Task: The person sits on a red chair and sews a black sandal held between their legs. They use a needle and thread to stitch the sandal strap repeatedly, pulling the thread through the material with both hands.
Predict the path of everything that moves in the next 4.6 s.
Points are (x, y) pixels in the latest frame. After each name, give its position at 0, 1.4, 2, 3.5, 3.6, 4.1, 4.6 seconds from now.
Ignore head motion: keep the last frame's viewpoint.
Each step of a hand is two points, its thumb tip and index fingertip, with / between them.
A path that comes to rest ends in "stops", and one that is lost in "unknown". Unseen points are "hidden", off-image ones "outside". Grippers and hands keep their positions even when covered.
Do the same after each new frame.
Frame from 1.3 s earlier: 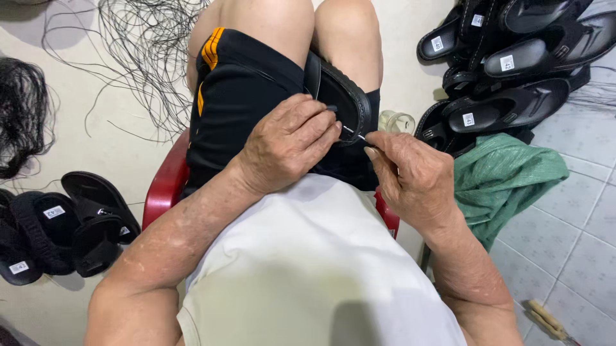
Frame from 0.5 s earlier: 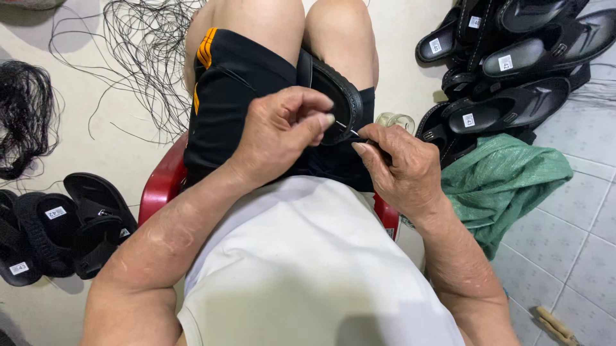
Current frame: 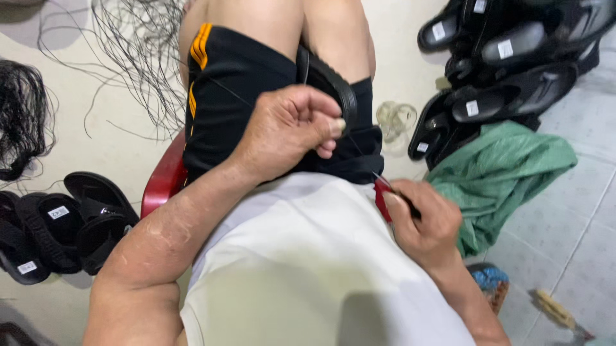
stitching awl with brass-capped handle: (398, 194) (414, 137) (522, 125) (362, 144) (362, 144) (364, 142) (368, 140)
black thong sandal: (329, 85) (329, 85) (329, 85) (329, 85) (329, 85) (330, 98) (336, 100)
black sewing thread: (346, 136) (332, 150) (284, 108) (278, 113) (242, 97) stops
left hand: (339, 125)/(340, 112) (320, 155)/(318, 168) (252, 85)/(196, 15) (145, 71)/(120, 45) (234, 98)/(220, 73) (345, 139)/(337, 85) (348, 146)/(342, 89)
right hand: (387, 190)/(386, 184) (359, 122)/(360, 124) (502, 117)/(511, 103) (356, 154)/(360, 144) (357, 154)/(360, 145) (365, 150)/(364, 142) (369, 137)/(359, 138)

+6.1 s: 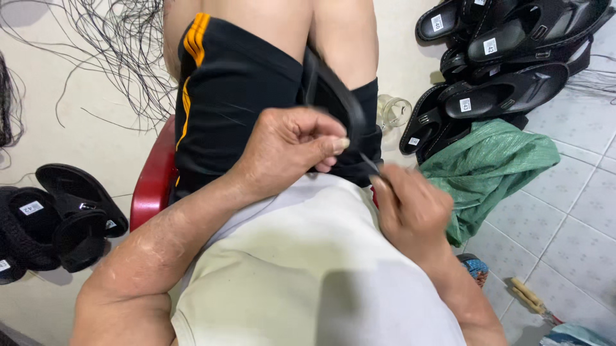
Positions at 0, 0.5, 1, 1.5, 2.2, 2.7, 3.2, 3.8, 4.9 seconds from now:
stitching awl with brass-capped handle: (381, 175) (389, 188) (450, 175) (411, 147) (513, 123) (436, 127) (435, 137) (379, 149) (369, 129)
black thong sandal: (334, 94) (334, 94) (334, 94) (334, 94) (334, 94) (334, 94) (334, 94) (334, 94) (333, 81)
black sewing thread: (346, 147) (334, 145) (363, 144) (345, 145) (278, 102) (320, 73) (322, 60) (276, 108) (238, 98)
left hand: (341, 142)/(346, 132) (330, 143)/(335, 138) (331, 135)/(332, 133) (339, 151)/(341, 156) (217, 60)/outside (308, 86)/(321, 105) (337, 79)/(326, 100) (120, 60)/(89, 48) (352, 136)/(340, 100)
right hand: (375, 180)/(376, 171) (357, 165)/(360, 157) (405, 171)/(395, 160) (354, 135)/(358, 127) (487, 114)/(485, 112) (412, 129)/(396, 134) (394, 145)/(400, 161) (376, 158)/(381, 144) (365, 125)/(364, 129)

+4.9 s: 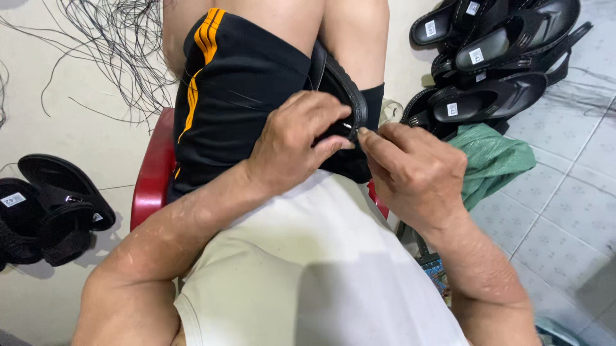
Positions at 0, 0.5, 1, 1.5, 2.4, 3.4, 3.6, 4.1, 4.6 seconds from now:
stitching awl with brass-capped handle: (371, 137) (374, 143) (372, 142) (371, 146) (393, 184) (397, 163) (494, 90) (480, 132) (423, 129)
black thong sandal: (338, 90) (328, 102) stops
black sewing thread: (245, 103) (328, 123) (339, 138) (341, 144) (345, 139) (343, 153) (334, 135) (305, 123) (333, 80)
left hand: (353, 142)/(345, 110) (323, 128)/(341, 118) (345, 142)/(342, 136) (342, 144)/(346, 138) (332, 142)/(336, 129) (343, 158)/(339, 170) (322, 128)/(308, 156) (303, 134)/(278, 60) (326, 100)/(325, 112)
right hand: (367, 134)/(366, 137) (379, 144)/(372, 137) (374, 145)/(371, 136) (367, 146)/(371, 141) (362, 171)/(372, 158) (349, 150)/(351, 144) (450, 84)/(455, 82) (451, 116)/(452, 118) (402, 137)/(393, 157)

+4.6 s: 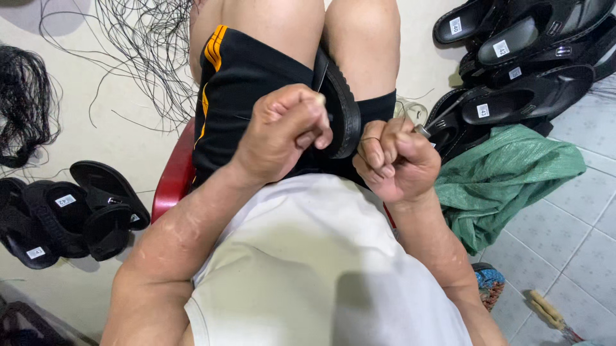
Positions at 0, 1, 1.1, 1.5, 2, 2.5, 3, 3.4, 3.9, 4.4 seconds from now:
stitching awl with brass-capped handle: (424, 131) (388, 211) (394, 227) (389, 220) (355, 210) (359, 212) (363, 210) (351, 205) (352, 204) (366, 230)
black thong sandal: (337, 104) (337, 104) (337, 104) (337, 104) (325, 124) (328, 129) (327, 138) (323, 147) stops
black sewing thread: (322, 85) (338, 212) (347, 227) (260, 186) (236, 205) (236, 205) (236, 205) (306, 226) (317, 211) (333, 227)
left hand: (319, 105)/(319, 116) (330, 201)/(332, 202) (343, 218)/(341, 211) (106, 133)/(119, 154) (326, 217)/(321, 193) (334, 202)/(328, 187) (340, 199)/(332, 181) (326, 201)/(310, 197) (321, 185)/(328, 178) (336, 194)/(338, 180)
right hand: (401, 140)/(393, 161) (355, 192)/(355, 210) (361, 204)/(361, 223) (394, 224)/(387, 199) (355, 214)/(351, 211) (362, 213)/(355, 212) (359, 205)/(351, 205) (347, 200)/(348, 204) (347, 203)/(351, 201) (358, 238)/(362, 225)

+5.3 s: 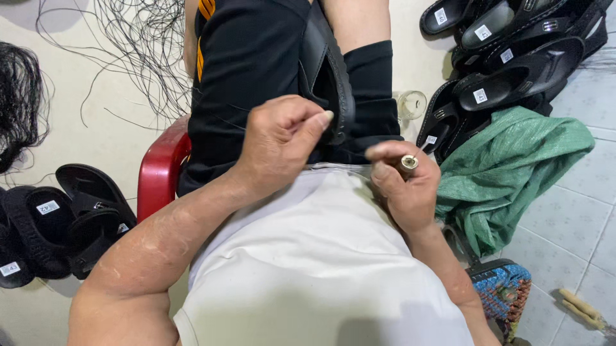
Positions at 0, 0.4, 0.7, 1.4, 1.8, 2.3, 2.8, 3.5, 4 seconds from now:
stitching awl with brass-capped handle: (408, 163) (385, 162) (400, 139) (429, 148) (419, 133) (541, 142) (406, 140) (420, 146) (371, 143)
black sewing thread: (335, 119) (335, 130) (350, 137) (350, 144) (345, 139) (279, 98) (350, 135) (371, 146) (282, 116)
left hand: (325, 114)/(328, 124) (322, 119)/(324, 130) (332, 122)/(333, 133) (328, 133)/(329, 136) (338, 144)/(338, 151) (206, 40)/(195, 67) (327, 143)/(333, 157) (358, 147)/(357, 150) (220, 78)/(190, 47)
right hand: (374, 164)/(372, 152) (348, 149)/(360, 138) (362, 139)/(365, 139) (397, 164)/(386, 158) (364, 125)/(369, 117) (515, 134)/(520, 135) (384, 141)/(363, 121) (379, 144)/(384, 156) (369, 152)/(371, 139)

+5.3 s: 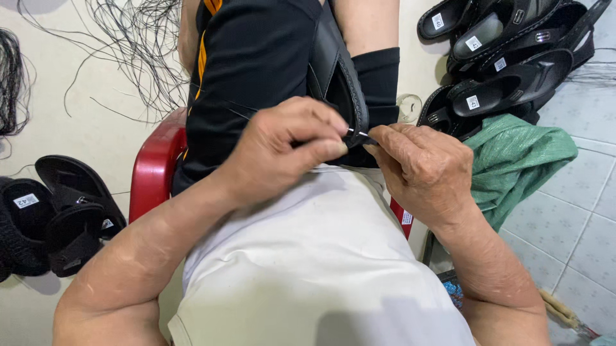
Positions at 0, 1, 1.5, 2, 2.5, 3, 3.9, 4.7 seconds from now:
stitching awl with brass-capped handle: (372, 139) (407, 192) (413, 173) (439, 125) (512, 96) (441, 146) (434, 161) (375, 108)
black thong sandal: (338, 82) (338, 82) (338, 82) (338, 82) (338, 82) (338, 82) (338, 82) (339, 64)
black sewing thread: (245, 111) (365, 144) (363, 146) (356, 138) (315, 120) (319, 131) (378, 145) hidden
left hand: (343, 148)/(344, 148) (348, 125)/(350, 100) (351, 124)/(352, 134) (341, 135)/(342, 147) (284, 94)/(267, 123) (333, 149)/(316, 138) (368, 145)/(363, 149) (343, 157)/(347, 91)
right hand: (374, 139)/(374, 134) (389, 194)/(390, 179) (364, 187)/(383, 196) (402, 150)/(381, 135) (482, 84)/(488, 82) (410, 138)/(401, 144) (388, 154)/(402, 173) (352, 107)/(357, 117)

